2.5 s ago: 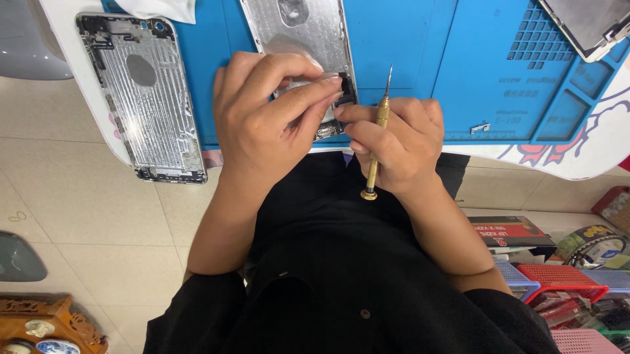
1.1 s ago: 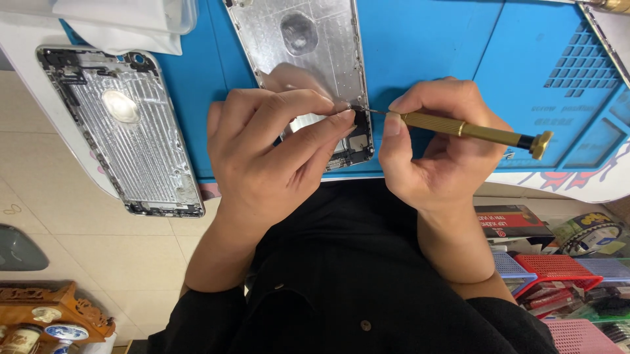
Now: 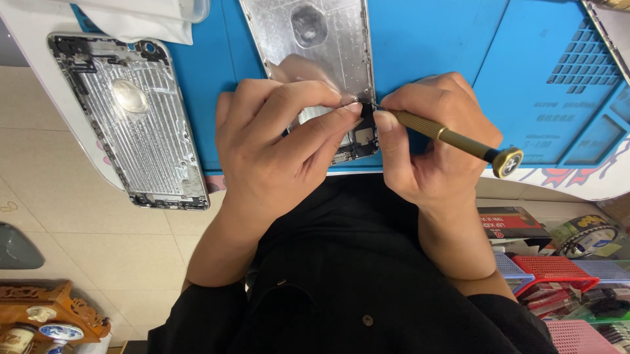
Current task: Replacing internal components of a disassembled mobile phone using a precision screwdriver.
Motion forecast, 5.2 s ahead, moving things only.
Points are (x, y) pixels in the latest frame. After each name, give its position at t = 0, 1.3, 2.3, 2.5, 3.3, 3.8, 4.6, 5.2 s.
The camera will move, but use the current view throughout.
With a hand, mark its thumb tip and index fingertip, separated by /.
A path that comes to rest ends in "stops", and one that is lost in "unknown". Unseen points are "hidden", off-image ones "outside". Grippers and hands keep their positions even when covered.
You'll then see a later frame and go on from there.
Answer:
gold precision screwdriver: (443, 135) (420, 159) (439, 98) (431, 94) (456, 130) (446, 137) (448, 139) (454, 140)
left hand: (359, 113)/(356, 108) (347, 133)/(350, 131) (349, 137)/(347, 136) (348, 139)/(346, 138) (346, 151)/(339, 154) (358, 162)/(354, 160) (363, 163)/(350, 162) (368, 177)/(348, 152)
right hand: (383, 103)/(395, 101) (379, 127)/(459, 106) (407, 72)/(402, 69) (397, 69)/(397, 64) (485, 126)/(429, 115) (475, 128)/(420, 124) (473, 127)/(421, 125) (491, 135)/(432, 125)

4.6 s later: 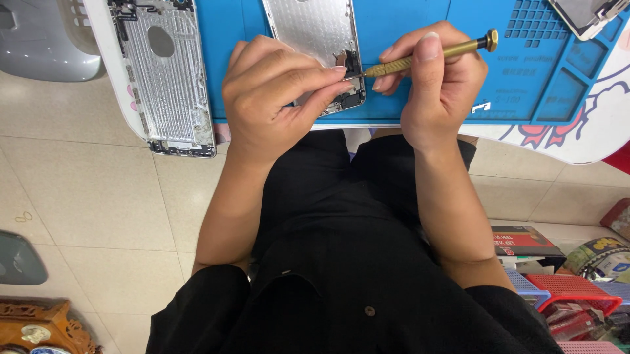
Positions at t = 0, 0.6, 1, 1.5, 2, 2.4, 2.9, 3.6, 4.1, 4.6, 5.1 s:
gold precision screwdriver: (417, 61) (422, 60) (402, 91) (388, 92) (387, 93) (385, 94) (449, 57) (417, 49) (409, 55) (445, 54) (424, 63)
left hand: (350, 84)/(339, 75) (355, 96)/(336, 57) (323, 59)/(328, 42) (335, 63)/(338, 41) (344, 66)/(341, 49) (345, 67)/(341, 55) (339, 65)/(340, 55) (343, 58)/(338, 53) (345, 58)/(340, 51) (345, 59)/(341, 50) (346, 63)/(341, 52)
right hand: (432, 39)/(397, 58) (446, 42)/(405, 55) (370, 119)/(380, 104) (353, 118)/(368, 106) (352, 114)/(365, 106) (351, 116)/(362, 107) (458, 55)/(423, 42) (378, 37)/(391, 42) (370, 42)/(384, 44) (395, 47)/(407, 45) (376, 59)/(384, 56)

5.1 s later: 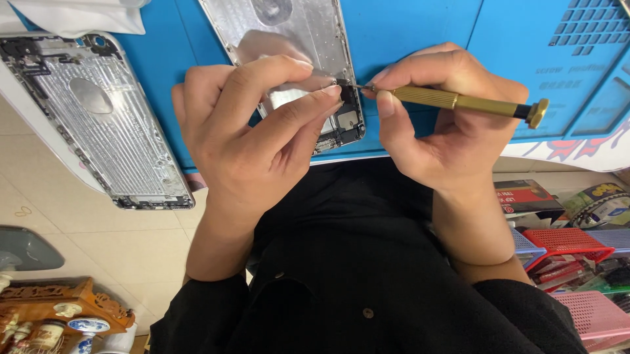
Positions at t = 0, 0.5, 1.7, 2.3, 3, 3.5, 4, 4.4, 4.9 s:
gold precision screwdriver: (451, 100) (452, 96) (462, 92) (455, 90) (469, 68) (453, 68) (439, 57) (434, 56) (430, 73)
right hand: (384, 89)/(394, 87) (386, 88)/(396, 84) (394, 83)/(405, 82) (389, 81)/(397, 83) (394, 69)/(404, 62) (380, 71)/(400, 70) (369, 75)/(392, 62) (367, 74)/(391, 64) (360, 86)/(390, 78)

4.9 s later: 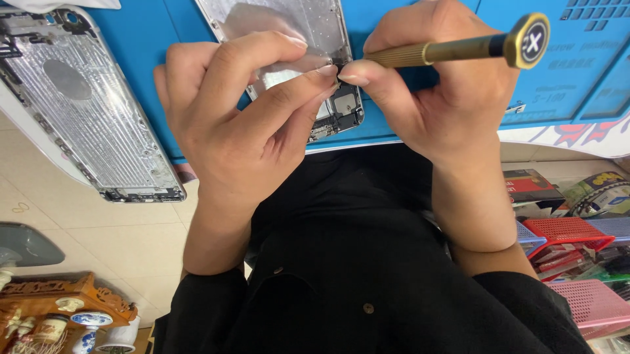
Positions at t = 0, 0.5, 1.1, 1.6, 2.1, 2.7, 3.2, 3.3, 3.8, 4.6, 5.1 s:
gold precision screwdriver: (429, 54) (426, 75) (421, 76) (465, 50) (409, 180) (404, 157) (404, 161) (435, 164) (467, 95) (390, 104) (358, 109)
left hand: (329, 79)/(330, 73) (331, 88)/(328, 77) (332, 90)/(327, 81) (330, 93)/(327, 85) (323, 111)/(321, 99) (326, 122)/(320, 95) (329, 110)/(329, 92) (331, 113)/(329, 91) (334, 120)/(329, 89) (328, 126)/(323, 93) (327, 128)/(317, 106)
right hand: (356, 70)/(387, 60) (358, 78)/(377, 70) (363, 80)/(377, 71) (393, 64)/(399, 54) (366, 180)/(379, 170) (358, 164)/(381, 145) (364, 175)/(375, 148) (402, 180)/(385, 135) (422, 77)/(424, 71) (362, 95)/(352, 67) (331, 102)/(314, 67)

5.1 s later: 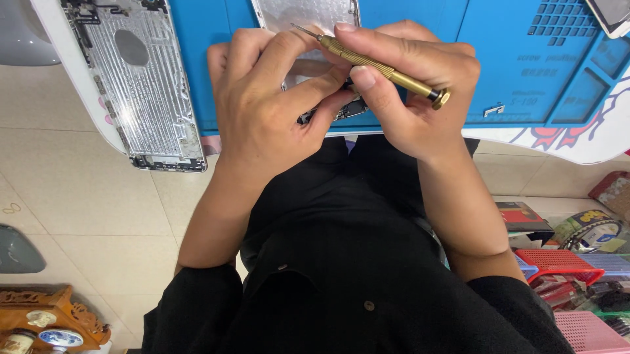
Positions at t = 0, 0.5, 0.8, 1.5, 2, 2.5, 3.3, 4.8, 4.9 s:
gold precision screwdriver: (379, 68) (386, 68) (389, 66) (401, 65) (423, 49) (424, 52) (433, 51) (429, 58) (431, 58)
left hand: (349, 94)/(344, 71) (348, 91)/(346, 67) (349, 91)/(346, 68) (350, 95)/(351, 66) (348, 97)/(349, 64) (358, 96)/(334, 77) (340, 78)/(326, 58) (346, 81)/(338, 74) (346, 81)/(338, 74)
right hand: (356, 65)/(350, 29) (359, 64)/(353, 36) (365, 61)/(357, 34) (380, 53)/(368, 40) (412, 31)/(386, 38) (414, 37)/(391, 43) (430, 35)/(405, 39) (429, 36)/(403, 46) (430, 35)/(404, 46)

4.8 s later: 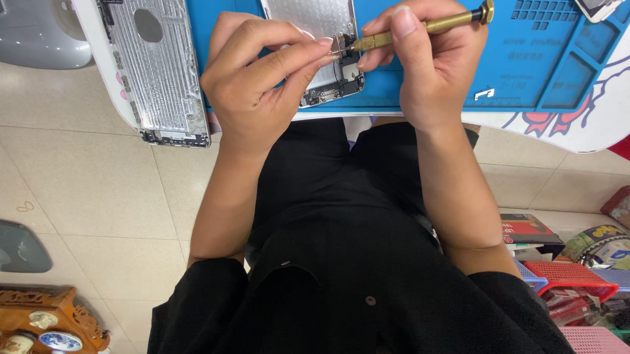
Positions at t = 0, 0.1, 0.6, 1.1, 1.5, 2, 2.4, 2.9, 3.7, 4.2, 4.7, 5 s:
gold precision screwdriver: (409, 32) (411, 33) (411, 33) (409, 34) (408, 35) (415, 33) (403, 84) (388, 94) (397, 81) stops
left hand: (335, 53)/(326, 42) (334, 54)/(326, 43) (334, 55)/(326, 44) (334, 54)/(323, 43) (334, 54)/(322, 42) (319, 52)/(315, 28) (313, 42)/(321, 20) (322, 51)/(324, 25) (331, 52)/(328, 28) (322, 56)/(329, 26) (335, 55)/(332, 26) (334, 59)/(331, 30)
right hand: (407, 11)/(386, 24) (408, 10)/(387, 24) (407, 11)/(386, 25) (406, 13)/(384, 30) (405, 15)/(383, 25) (422, 16)/(391, 27) (355, 111)/(367, 98) (346, 113)/(358, 105) (348, 94)/(363, 87) (349, 87)/(365, 86) (349, 88)/(368, 93) (349, 89)/(366, 95)

